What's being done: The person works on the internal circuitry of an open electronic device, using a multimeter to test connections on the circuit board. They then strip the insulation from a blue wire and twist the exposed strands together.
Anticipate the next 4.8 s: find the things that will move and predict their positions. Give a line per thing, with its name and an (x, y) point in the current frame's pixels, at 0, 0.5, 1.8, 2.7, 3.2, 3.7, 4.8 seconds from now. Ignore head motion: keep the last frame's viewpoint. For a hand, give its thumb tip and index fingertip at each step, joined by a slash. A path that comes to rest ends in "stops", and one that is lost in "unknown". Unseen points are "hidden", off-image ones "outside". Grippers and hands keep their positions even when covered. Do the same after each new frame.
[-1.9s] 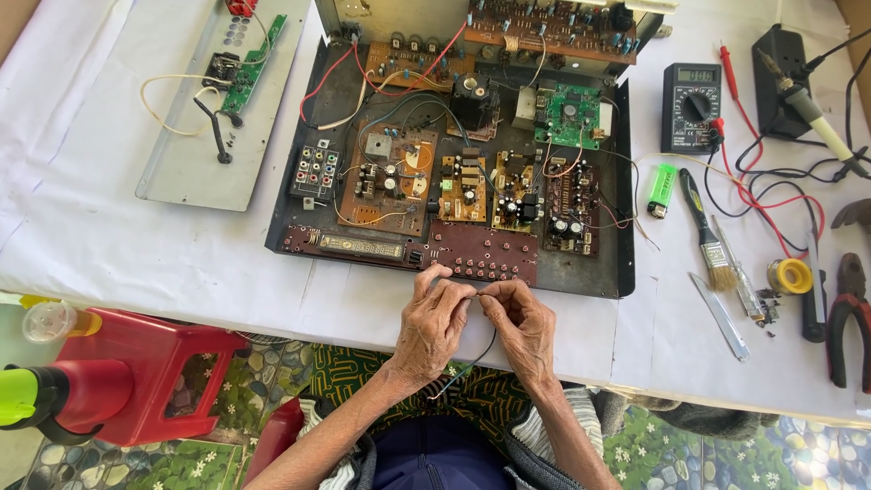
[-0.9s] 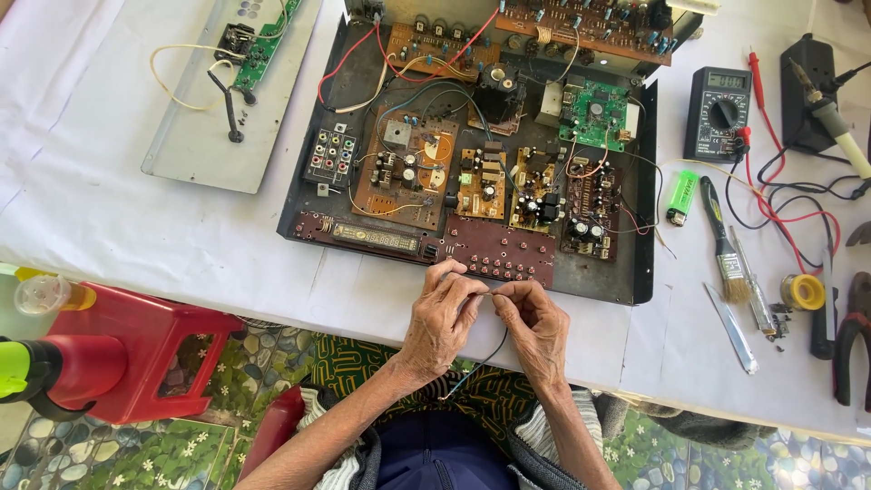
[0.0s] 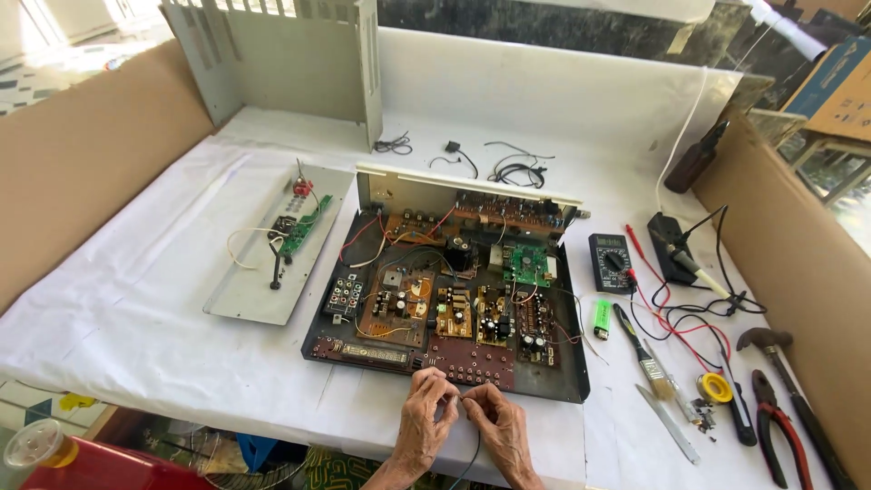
left hand: (448, 402)/(454, 397) (450, 399)/(453, 397) (449, 401)/(452, 399) (459, 393)/(464, 392) (452, 396)/(458, 387) (467, 390)/(469, 390) (462, 393)/(463, 391)

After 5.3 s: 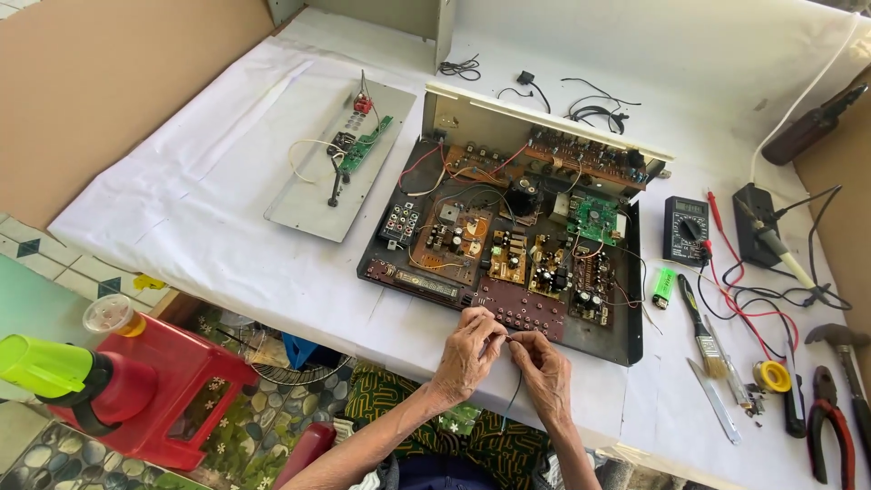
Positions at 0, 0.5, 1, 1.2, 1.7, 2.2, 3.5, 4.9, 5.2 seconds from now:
left hand: (499, 336)/(502, 335) (500, 338)/(502, 336) (502, 338)/(502, 335) (492, 333)/(495, 330) (348, 239)/(336, 227) (344, 243)/(345, 228) (337, 243)/(347, 241) stops

